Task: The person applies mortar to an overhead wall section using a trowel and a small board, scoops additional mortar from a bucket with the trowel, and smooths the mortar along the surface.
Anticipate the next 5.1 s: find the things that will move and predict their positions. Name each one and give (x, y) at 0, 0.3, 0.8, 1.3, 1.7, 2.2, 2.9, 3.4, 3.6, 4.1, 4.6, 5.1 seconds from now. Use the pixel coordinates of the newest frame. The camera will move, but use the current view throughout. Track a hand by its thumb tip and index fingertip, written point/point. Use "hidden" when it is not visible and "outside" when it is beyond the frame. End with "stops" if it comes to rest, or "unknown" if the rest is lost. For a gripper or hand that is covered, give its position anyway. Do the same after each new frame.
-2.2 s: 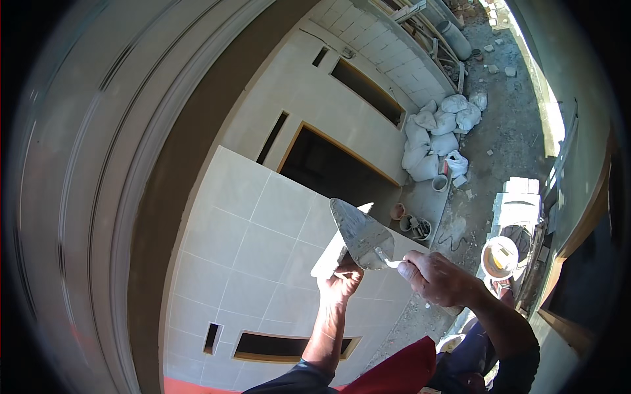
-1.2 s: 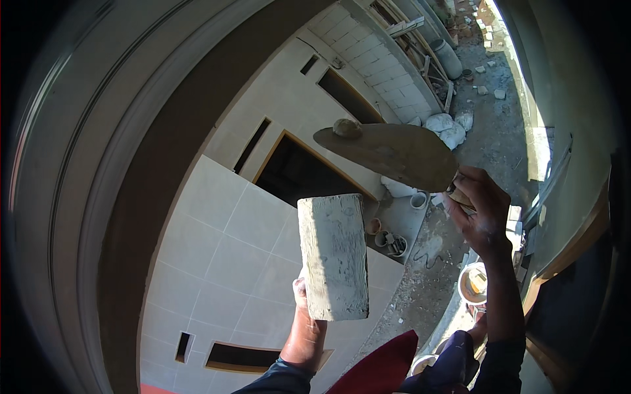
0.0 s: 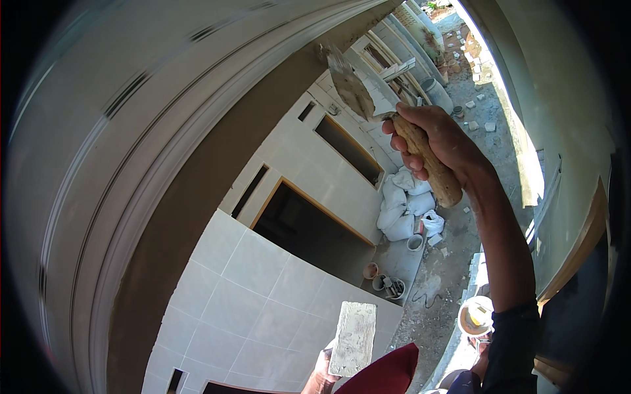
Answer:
pointed trowel with wooden handle: (367, 106) (353, 112) (300, 194) (319, 171) (363, 93) (290, 227) (348, 109) (332, 115) (300, 176) (238, 344) (355, 135) (268, 284)
small rectangular mortar board: (353, 339) (352, 341) (356, 341) (352, 342) (351, 342) (353, 345) (345, 350) (343, 351) (345, 353) (341, 374) (342, 362) (343, 364)
left hand: (343, 339)/(352, 331) (345, 342)/(353, 333) (346, 345)/(352, 334) (343, 344)/(350, 335) (341, 345)/(349, 336) (335, 348)/(349, 336) (336, 358)/(350, 346) (325, 355)/(348, 343) (324, 357)/(347, 346) (313, 370)/(338, 361) (324, 365)/(348, 353) (326, 367)/(349, 356)
right hand: (399, 102)/(392, 131) (386, 108)/(384, 139) (349, 199)/(354, 234) (375, 181)/(381, 208) (390, 84)/(392, 115) (347, 240)/(355, 272) (382, 106)/(384, 135) (374, 110)/(381, 144) (348, 180)/(359, 212) (303, 384)/(309, 377) (393, 136)/(394, 167) (336, 310)/(351, 309)

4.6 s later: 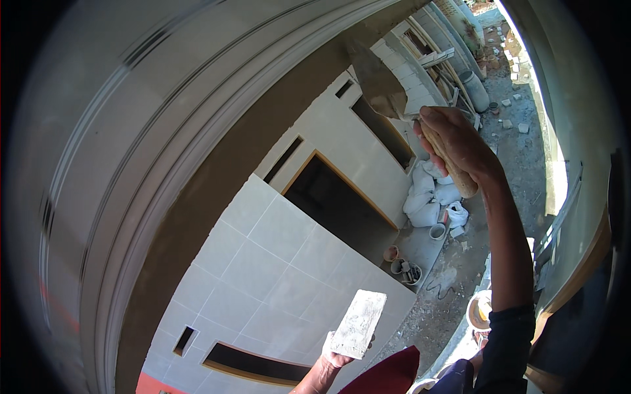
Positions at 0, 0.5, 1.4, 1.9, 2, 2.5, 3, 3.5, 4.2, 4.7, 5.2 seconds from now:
pointed trowel with wooden handle: (392, 101) (314, 208) (274, 273) (391, 101) (380, 95) (306, 185) (352, 290) (439, 286) (459, 215) (448, 74) (419, 57)
small rectangular mortar board: (359, 324) (360, 326) (360, 335) (359, 330) (358, 331) (360, 339) (347, 305) (369, 243) (396, 199) (383, 259) (379, 279)
left hand: (342, 324)/(366, 315) (344, 326)/(367, 318) (341, 328)/(365, 320) (341, 332)/(365, 323) (340, 333)/(365, 325) (342, 335)/(362, 329) (339, 296)/(348, 295) (363, 243)/(376, 236) (378, 209)/(394, 193) (363, 265)/(378, 255) (361, 281)/(377, 273)
right hand: (422, 104)/(423, 132) (368, 234)/(380, 241) (327, 304)/(341, 296) (419, 109)/(405, 115) (409, 102)/(398, 105) (336, 184)/(309, 198) (383, 305)/(380, 321) (455, 299)/(457, 314) (486, 238)/(488, 218) (469, 94)/(455, 104) (442, 59)/(432, 75)

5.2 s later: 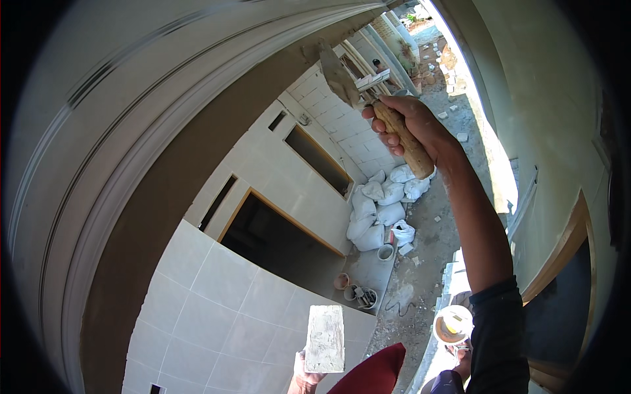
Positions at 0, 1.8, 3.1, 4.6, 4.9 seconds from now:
pointed trowel with wooden handle: (351, 93) (456, 339) (431, 353) (440, 379) (442, 370)
small rectangular mortar board: (325, 339) outside outside outside (402, 384)
left hand: (306, 344)/(322, 332) outside outside outside/(393, 393) (395, 385)/(401, 381)
right hand: (381, 92)/(367, 115) (459, 350)/(464, 349) (437, 360)/(440, 356) (447, 380)/(450, 384) (452, 374)/(457, 378)

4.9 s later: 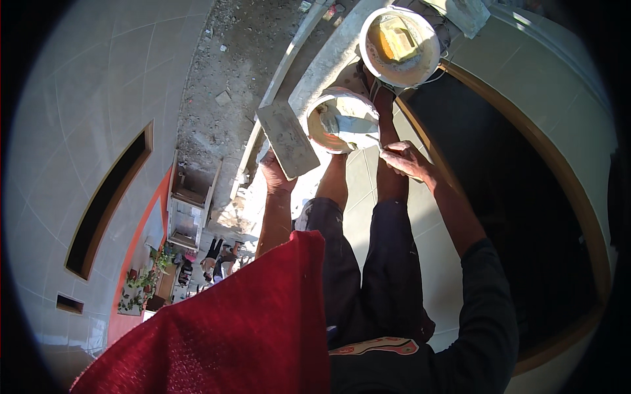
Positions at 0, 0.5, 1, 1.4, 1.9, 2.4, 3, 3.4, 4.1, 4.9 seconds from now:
pointed trowel with wooden handle: (363, 126) (420, 134) (494, 178) hidden (606, 226) hidden (461, 204) (444, 225) (482, 181) (478, 184)
small rectangular mortar board: (288, 139) (349, 59) (481, 28) (570, 107) (563, 48) hidden hidden hidden hidden hidden
left hand: (274, 140)/(285, 130) (292, 85)/(332, 62) (212, 19)/outside (552, 47)/(584, 86) unknown
right hand: (383, 150)/(388, 160) (439, 166)/(455, 144) (505, 190)/(531, 184) (580, 263)/(568, 237) (583, 276)/(568, 264) unknown

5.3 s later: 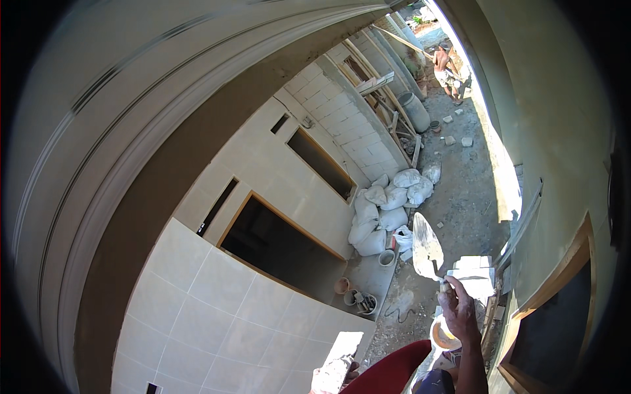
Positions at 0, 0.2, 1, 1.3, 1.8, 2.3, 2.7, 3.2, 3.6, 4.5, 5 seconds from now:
pointed trowel with wooden handle: (432, 261) (404, 213) (486, 254) (480, 272) (453, 279) (437, 172) (345, 98) (317, 116) (345, 90) (317, 141) (316, 149)
small rectangular mortar board: (338, 361) (344, 335) (407, 232) (417, 241) (417, 230) (396, 244) (369, 285) (367, 293) (363, 299) (359, 306) (356, 309)
left hand: (350, 368)/(352, 358) (349, 328)/(359, 326) (388, 222)/(405, 220) (391, 229)/(409, 226) (400, 231)/(417, 222) (381, 247)/(401, 249) (362, 282)/(380, 282) (360, 292)/(378, 293) (358, 297)/(375, 298) (355, 305)/(372, 307) (355, 307)/(371, 308)
right hand: (444, 291)/(451, 275) (431, 250)/(430, 239) (503, 276)/(481, 291) (502, 288)/(477, 311) (481, 290)/(460, 316) (468, 202)/(443, 212) (376, 111)/(375, 119) (357, 145)/(364, 128) (377, 107)/(386, 121) (379, 169)/(379, 144) (377, 169)/(378, 142)

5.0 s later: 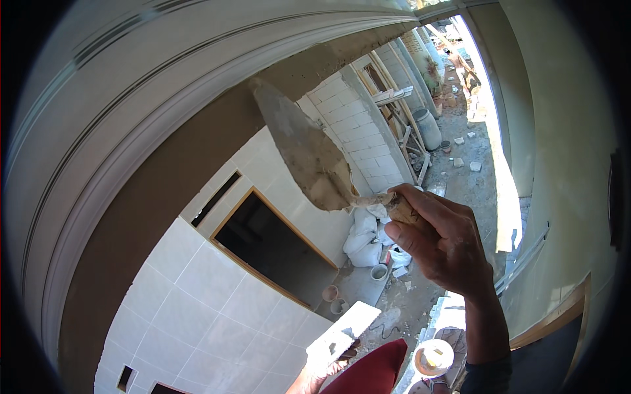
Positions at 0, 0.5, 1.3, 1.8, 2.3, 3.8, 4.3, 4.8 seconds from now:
pointed trowel with wooden handle: (330, 179) (366, 119) (362, 286) (409, 314) (413, 318) (382, 111) (380, 110) (345, 146)
small rectangular mortar board: (343, 334) (343, 336) (340, 293) (347, 286) (358, 283) (345, 320) (345, 323) (342, 328)
left hand: (342, 333)/(359, 335) (339, 335)/(356, 337) (330, 288)/(348, 287) (342, 279)/(360, 278) (346, 279)/(364, 279) (332, 316)/(354, 316) (334, 320)/(353, 319) (332, 325)/(350, 322)
right hand: (397, 216)/(402, 181) (404, 147)/(412, 153) (409, 317)/(416, 290) (448, 338)/(438, 330) (441, 339)/(416, 355) (424, 133)/(418, 150) (416, 137)/(421, 144) (405, 181)/(408, 159)

